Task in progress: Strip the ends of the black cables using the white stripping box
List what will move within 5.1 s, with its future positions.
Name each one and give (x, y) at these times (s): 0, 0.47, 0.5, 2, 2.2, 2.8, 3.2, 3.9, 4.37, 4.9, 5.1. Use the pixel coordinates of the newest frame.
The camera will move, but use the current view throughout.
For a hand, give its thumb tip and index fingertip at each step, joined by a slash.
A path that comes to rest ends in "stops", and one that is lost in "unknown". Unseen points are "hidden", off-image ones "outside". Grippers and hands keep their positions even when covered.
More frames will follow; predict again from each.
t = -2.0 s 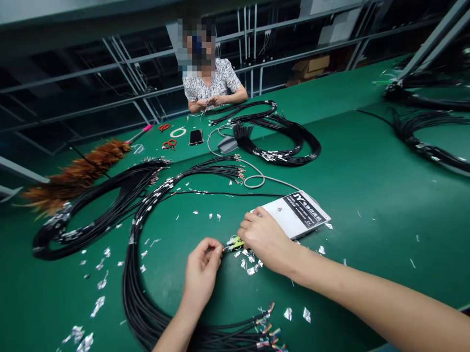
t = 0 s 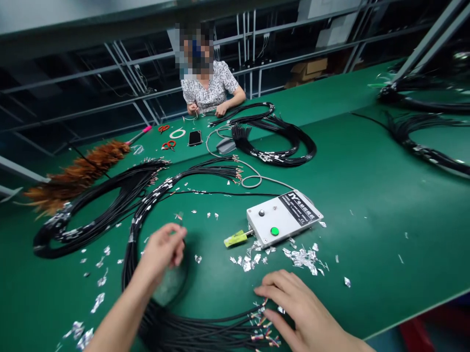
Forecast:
black cable: (184, 272) (198, 257) stops
black cable: hidden (246, 295) (248, 294) (235, 288) (239, 285) (229, 280) (225, 285) (208, 251) (210, 249) (205, 253) (189, 247)
left hand: (189, 227)/(181, 236) (242, 286)/(240, 277) (254, 301)/(254, 292) (241, 283)/(246, 285) (251, 280)/(249, 264) (239, 271)/(239, 277) (235, 276)/(241, 290) (225, 240)/(222, 249) (225, 240)/(222, 248) (219, 241)/(217, 250) (205, 238)/(203, 234)
right hand: (272, 305)/(256, 297) (263, 285)/(260, 291) (262, 283)/(260, 289) (242, 273)/(247, 281) (245, 273)/(247, 279) (250, 271)/(242, 273) (237, 274)/(246, 283) (240, 231)/(244, 239) (241, 239)/(240, 231) (288, 241)/(282, 250) (287, 254)/(277, 254)

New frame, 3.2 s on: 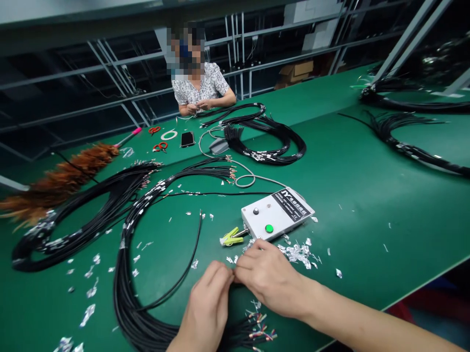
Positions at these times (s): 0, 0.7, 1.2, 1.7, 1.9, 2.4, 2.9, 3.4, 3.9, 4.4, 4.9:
black cable: (222, 286) (204, 253) (206, 251) (201, 256) (185, 251) (144, 253) (182, 256) stops
black cable: hidden hidden hidden hidden hidden hidden (227, 289) (221, 288) (219, 290) (217, 292) (219, 285)
left hand: (232, 276)/(238, 290) (221, 241)/(218, 250) (220, 241)/(218, 249) (215, 242)/(213, 251) (201, 240)/(198, 236) (151, 224)/(146, 215) (237, 288)/(241, 303) (232, 278)/(234, 289) (231, 280)/(231, 296) (230, 284)/(231, 298) (229, 272)/(230, 275)
right hand: (234, 274)/(243, 283) (235, 232)/(240, 239) (237, 238)/(236, 230) (282, 238)/(277, 247) (281, 250)/(272, 251) (262, 307)/(251, 309) (242, 273)/(241, 279) (230, 273)/(229, 271) (227, 273)/(232, 282) (222, 275)/(223, 280) (224, 277)/(232, 282)

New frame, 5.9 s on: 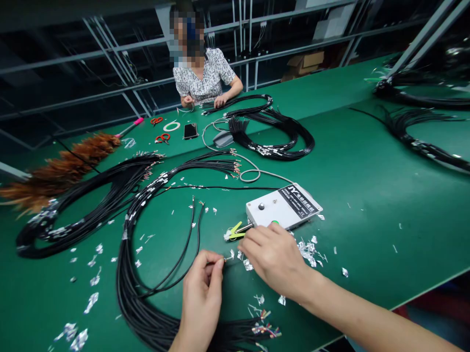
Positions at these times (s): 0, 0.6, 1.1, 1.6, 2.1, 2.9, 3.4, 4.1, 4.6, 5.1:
black cable: (210, 272) (208, 251) (210, 248) (210, 248) (208, 248) (166, 241) (194, 257) stops
black cable: hidden hidden hidden hidden hidden hidden (241, 314) (231, 288) stops
left hand: (221, 260)/(223, 265) (221, 239)/(219, 246) (221, 237)/(222, 244) (222, 236)/(222, 244) (219, 238)/(219, 245) (175, 223)/(174, 221) (242, 310)/(244, 314) (238, 281)/(241, 293) (232, 287)/(241, 297) (238, 285)/(246, 295)
right hand: (241, 244)/(244, 252) (239, 223)/(243, 233) (240, 228)/(240, 233) (243, 231)/(238, 229) (287, 238)/(282, 246) (261, 338)/(252, 323) (253, 307)/(253, 315) (253, 265)/(249, 271) (254, 266)/(249, 280) (254, 268)/(247, 276)

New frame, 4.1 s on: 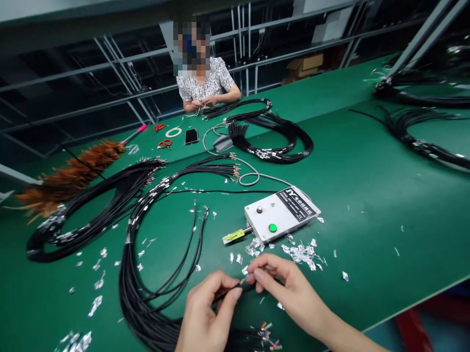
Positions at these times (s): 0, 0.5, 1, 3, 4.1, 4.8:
black cable: (228, 291) (230, 293) (228, 293) (224, 300) (223, 295) (224, 289)
left hand: (236, 284)/(239, 296) (230, 290)/(238, 300) (235, 289)/(244, 298) (237, 293)/(242, 304) (236, 288)/(238, 298) (236, 288)/(234, 273)
right hand: (251, 268)/(247, 274) (250, 269)/(246, 283) (251, 271)/(244, 280) (242, 290)/(239, 289) (236, 285)/(238, 289) (233, 283)/(238, 288)

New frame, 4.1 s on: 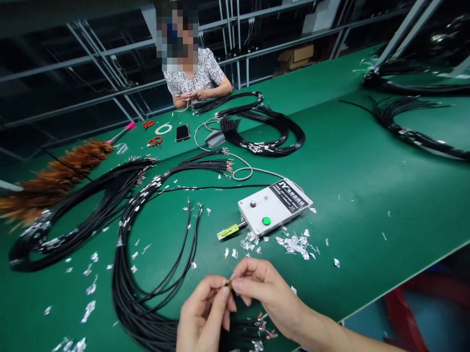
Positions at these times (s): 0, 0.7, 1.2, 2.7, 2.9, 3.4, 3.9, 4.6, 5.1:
black cable: (219, 291) (220, 285) (220, 288) (202, 246) (202, 246) (202, 245) (186, 246) (190, 257) (190, 257)
left hand: (230, 283)/(234, 293) (231, 283)/(229, 269) (226, 278)/(232, 282) (219, 237)/(215, 244) (218, 236)/(215, 245) (217, 236)/(215, 245) (197, 236)/(196, 233) (237, 315)/(243, 321) (237, 323)/(246, 326)
right hand: (230, 281)/(233, 284) (227, 279)/(233, 283) (233, 273)/(234, 285) (233, 224)/(237, 231) (233, 226)/(235, 232) (278, 228)/(272, 233) (276, 249)/(267, 251) (269, 284)/(262, 286) (261, 280)/(250, 285)

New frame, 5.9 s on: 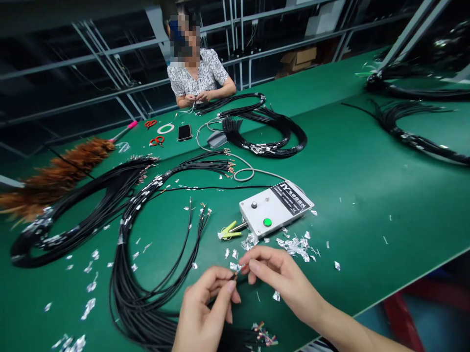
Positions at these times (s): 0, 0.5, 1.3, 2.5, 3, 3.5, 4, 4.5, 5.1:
black cable: (223, 286) (229, 288) (227, 283) (227, 288) (226, 289) (228, 284) (225, 277) (225, 281) (226, 275)
left hand: (235, 279)/(237, 285) (231, 284)/(241, 290) (227, 284)/(236, 285) (240, 280)/(238, 289) (241, 281)/(239, 289) (239, 279)/(238, 281) (235, 268)/(234, 275) (235, 278)/(238, 276) (231, 269)/(233, 262)
right hand: (246, 262)/(240, 268) (250, 262)/(244, 273) (247, 278)/(245, 281) (241, 279)/(243, 287) (236, 275)/(237, 278) (239, 277)/(243, 285) (237, 270)/(243, 280) (238, 273)/(242, 283) (238, 272)/(240, 280)

